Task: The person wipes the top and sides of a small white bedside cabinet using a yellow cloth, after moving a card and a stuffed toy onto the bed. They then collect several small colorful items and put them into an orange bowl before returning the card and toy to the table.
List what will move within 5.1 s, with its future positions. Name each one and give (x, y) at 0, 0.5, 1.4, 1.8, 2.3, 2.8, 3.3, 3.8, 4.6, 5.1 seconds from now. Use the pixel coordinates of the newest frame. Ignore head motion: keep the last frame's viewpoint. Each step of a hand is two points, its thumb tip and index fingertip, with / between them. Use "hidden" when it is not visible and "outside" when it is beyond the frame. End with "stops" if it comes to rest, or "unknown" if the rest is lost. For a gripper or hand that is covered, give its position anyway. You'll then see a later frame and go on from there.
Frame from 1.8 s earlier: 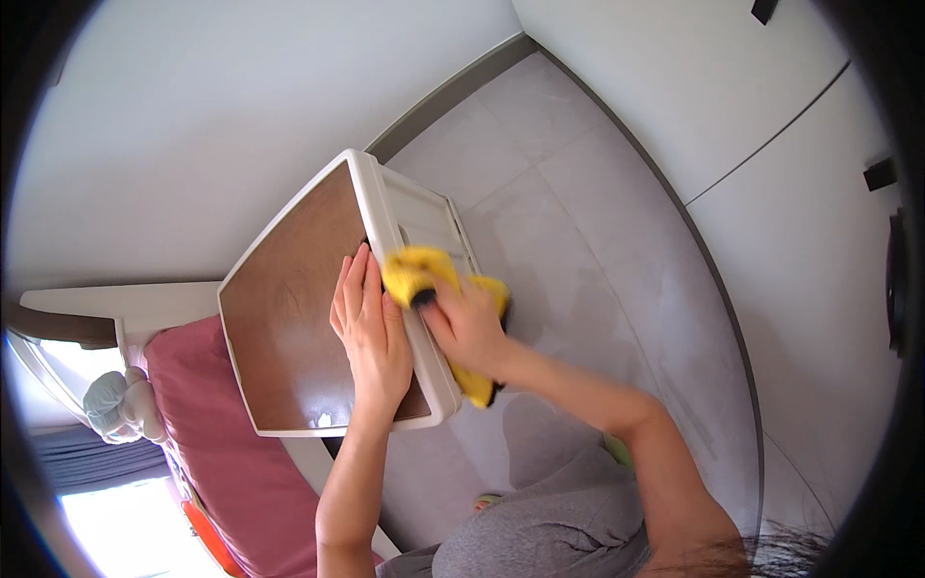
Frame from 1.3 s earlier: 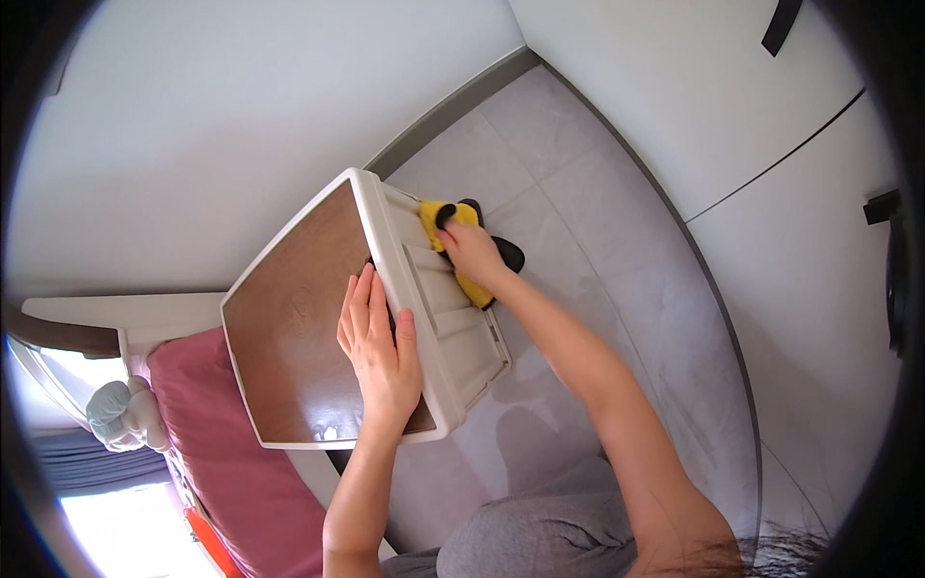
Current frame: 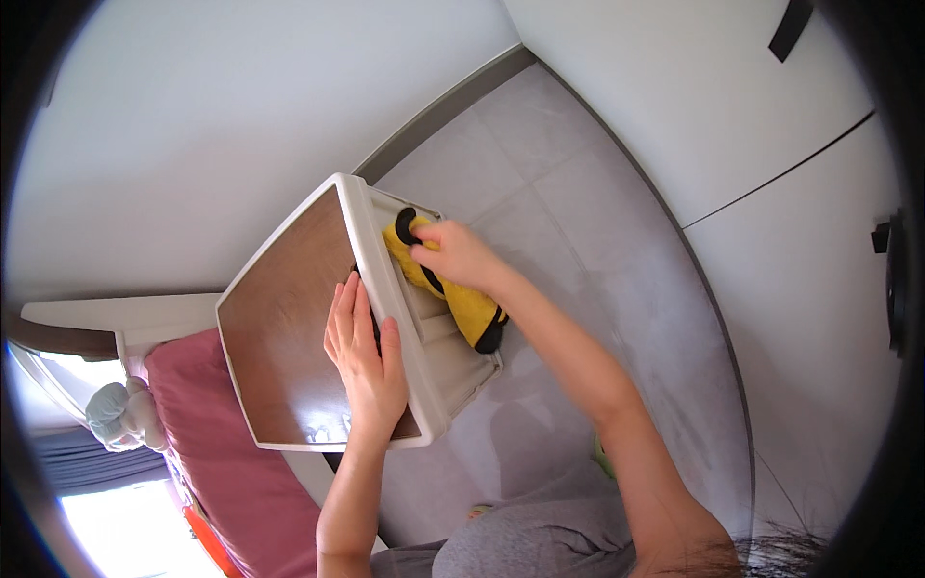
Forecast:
yellow cloth with black trim: (451, 286) (493, 295) (486, 317) (491, 306) (473, 328) (480, 288) (517, 286) (520, 220) (536, 215) (538, 218)
right hand: (414, 250)/(417, 244) (455, 262)/(459, 256) (464, 294)/(464, 287) (468, 285)/(473, 283) (456, 318)/(461, 316) (440, 235)/(449, 230) (482, 230)/(491, 229) (461, 247)/(452, 243) (447, 229)/(441, 224) (448, 233)/(445, 229)

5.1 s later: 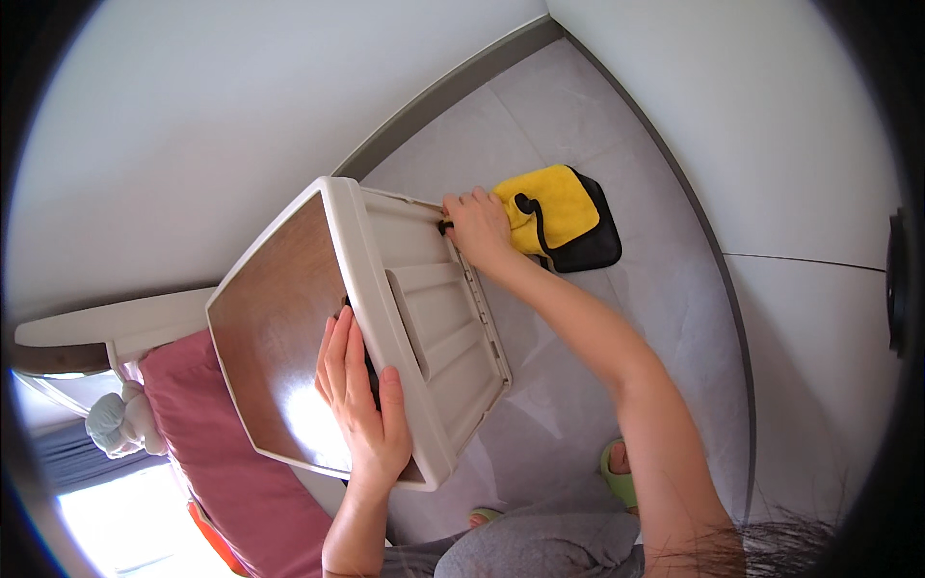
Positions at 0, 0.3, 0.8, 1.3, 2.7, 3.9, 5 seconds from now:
white cabinet with brown top: (354, 329) (354, 328) (356, 332) (353, 340) (350, 347) (349, 349) (352, 358)
yellow cloth with black trim: (554, 214) (552, 221) (552, 223) (556, 246) (507, 353) (528, 352) (495, 405)
left hand: (388, 371)/(354, 320) (388, 366)/(355, 316) (387, 366)/(356, 316) (379, 362)/(347, 314) (376, 351)/(352, 305) (384, 351)/(353, 307) (404, 348)/(355, 295)
right hand: (452, 227)/(449, 223) (455, 241)/(449, 237) (452, 237)/(444, 231) (473, 300)/(466, 298) (436, 387)/(430, 372) (484, 404)/(462, 398) (496, 357)/(498, 336)

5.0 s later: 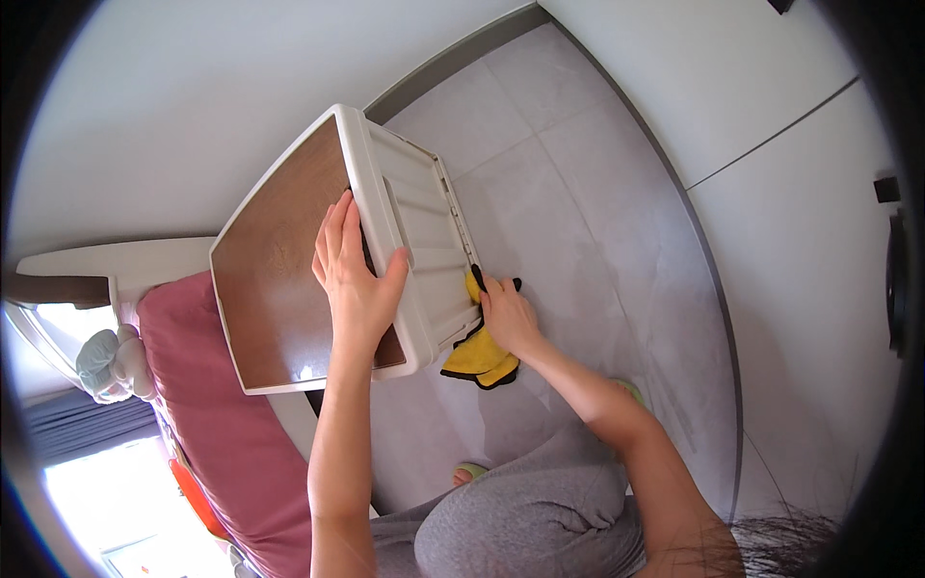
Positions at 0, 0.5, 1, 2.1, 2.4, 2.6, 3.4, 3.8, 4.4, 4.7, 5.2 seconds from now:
white cabinet with brown top: (347, 257) (353, 296) (345, 302) (350, 308) (353, 298) (348, 302) (327, 306) (357, 278) (360, 219) (351, 189) (347, 168)
yellow cloth with black trim: (481, 347) (528, 262) (534, 298) (484, 286) (514, 274) (483, 288) (523, 284) (601, 281) (569, 268) (546, 193) (544, 199)
left hand: (395, 253)/(356, 199) (396, 356)/(375, 294) (407, 351)/(371, 290) (427, 421)/(410, 415) (412, 422)/(396, 417) (412, 429)/(394, 426) (420, 424)/(401, 424) (487, 297)/(457, 283) (356, 372)/(322, 327) (350, 318)/(323, 289) (331, 267)/(303, 237)
right hand: (482, 297)/(485, 280) (517, 194)/(527, 170) (476, 306)/(480, 265) (506, 288)/(493, 257) (485, 267)/(488, 255) (487, 288)/(483, 272) (489, 283)/(492, 277) (612, 253)/(598, 238) (567, 219)/(581, 170) (543, 122)/(547, 92) (517, 141)/(534, 80)

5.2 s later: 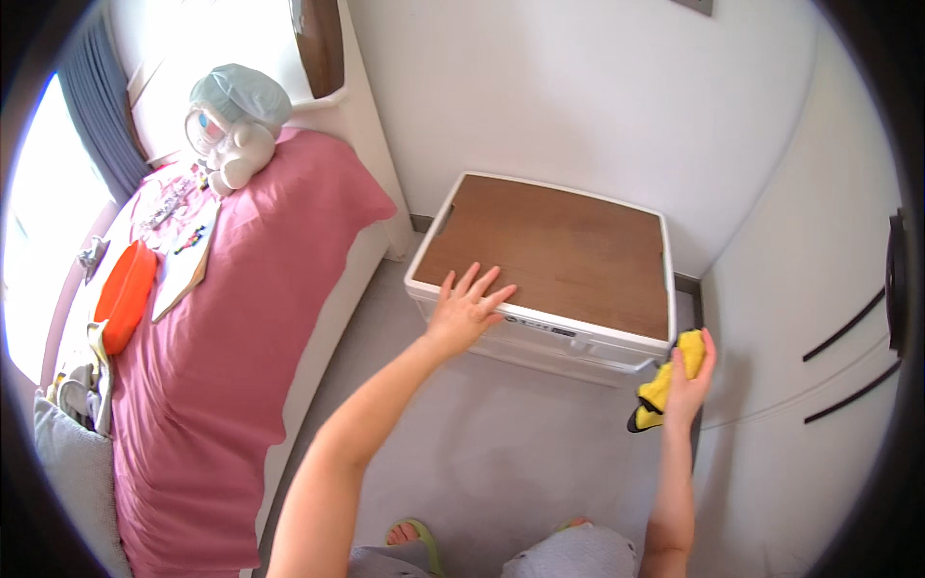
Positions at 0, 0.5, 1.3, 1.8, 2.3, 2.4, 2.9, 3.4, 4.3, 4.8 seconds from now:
yellow cloth with black trim: (665, 383) (416, 346) (244, 163) (232, 160) (496, 86) (558, 117) (633, 195) (653, 190) (293, 53) (273, 78)
blue and white plush toy: (236, 124) (236, 124) (236, 124) (221, 138) (435, 93) (486, 121) (566, 185) (572, 179) (558, 172) (558, 172)
purple and pink booklet: (186, 257) (186, 257) (186, 257) (197, 272) (199, 246) (211, 230) (345, 176) (434, 139) (230, 227) (228, 242)
small pink toy with green and black tips: (189, 240) (189, 240) (189, 240) (195, 256) (198, 225) (209, 207) (344, 150) (428, 114) (213, 218) (213, 225)
left hand: (499, 318)/(512, 285) (422, 348)/(439, 313) (185, 283)/(175, 284) (190, 285)/(196, 282) (184, 265)/(189, 258) (189, 251)/(196, 243) (303, 194)/(315, 189) (380, 151)/(391, 148) (205, 245)/(209, 243) (208, 257)/(204, 248)
right hand: (679, 351)/(701, 332) (501, 295)/(486, 297) (236, 113)/(277, 60) (232, 119)/(253, 85) (480, 34)/(496, 24) (535, 64)/(548, 58) (633, 158)/(634, 153) (642, 168)/(657, 139) (336, 55)/(365, 78) (340, 65)/(340, 83)

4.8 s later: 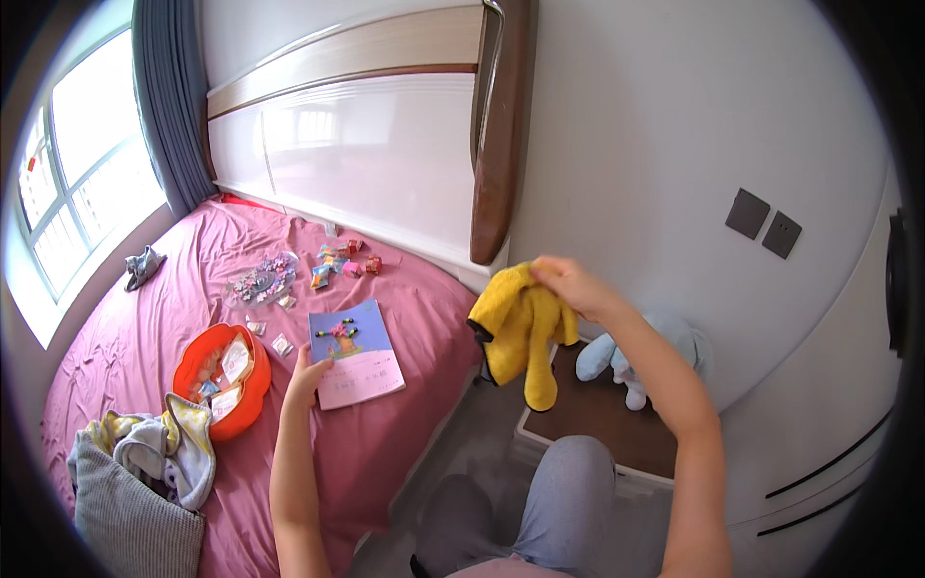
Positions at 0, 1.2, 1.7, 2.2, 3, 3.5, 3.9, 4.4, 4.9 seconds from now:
yellow cloth with black trim: (520, 329) (431, 425) (483, 403) (554, 411) (526, 383) stops
purple and pink booklet: (356, 354) (379, 338) (368, 337) stops
small pink toy with green and black tips: (338, 331) (356, 336) (344, 333) stops
clear lid with puzzle pieces: (266, 277) (266, 277) (266, 277) (266, 277) (266, 277) (266, 277) (266, 277) (266, 277) (231, 295)
white and yellow patterned blanket: (156, 445) (156, 445) (156, 445) (156, 445) (156, 445) (133, 439) (145, 484) (142, 474) (142, 474)
small clear snack packet: (256, 327) (256, 327) (256, 327) (256, 327) (256, 327) (248, 337) (237, 323) hidden hidden
left hand: (330, 359)/(319, 342) (338, 425)/(324, 403) (335, 453)/(321, 420) (377, 443)/(370, 434) (287, 427)/(278, 418) (208, 457)/(212, 443) (190, 528)/(192, 526) (270, 341)/(271, 354) (243, 349)/(245, 354)
right hand: (531, 268)/(526, 282) (411, 363)/(404, 347) (476, 367)/(476, 374) (567, 384)/(569, 382) (302, 367)/(292, 345) (284, 350)/(267, 347) (262, 346)/(263, 337) (348, 291)/(346, 279) (345, 274)/(359, 250)

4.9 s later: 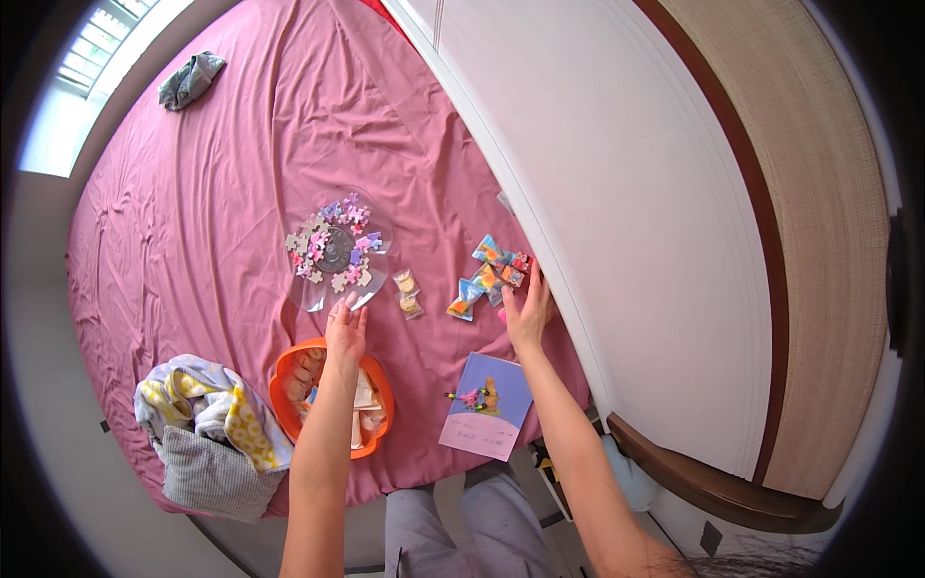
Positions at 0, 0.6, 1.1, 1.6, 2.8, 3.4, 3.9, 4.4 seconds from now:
clear lid with puzzle pieces: (337, 250) (347, 250) (347, 250) (347, 250) (347, 250) (347, 250) (354, 245) (342, 328)
small clear snack packet: (410, 305) (422, 296) (434, 298) (440, 307) hidden hidden hidden hidden
bunch of colorful candy packets: (491, 277) (478, 292) (477, 289) (467, 301) (319, 402) stops
small silver packet: (506, 202) (506, 202) (503, 226) (458, 253) (318, 376) (318, 376) (318, 376) hidden
left hand: (341, 300)/(341, 297) (438, 309)/(406, 271) (448, 315)/(431, 284) (467, 324)/(431, 284) (409, 355)/(402, 312) (372, 381)/(365, 359) (332, 418)/(312, 397) (339, 419)/(324, 398)
right hand: (505, 289)/(538, 263) (502, 263)/(507, 240) (501, 241)/(504, 218) (461, 269)/(446, 256) (483, 343)/(474, 307) (430, 353)/(440, 325) (391, 279)/(410, 267) (403, 343)/(400, 329)

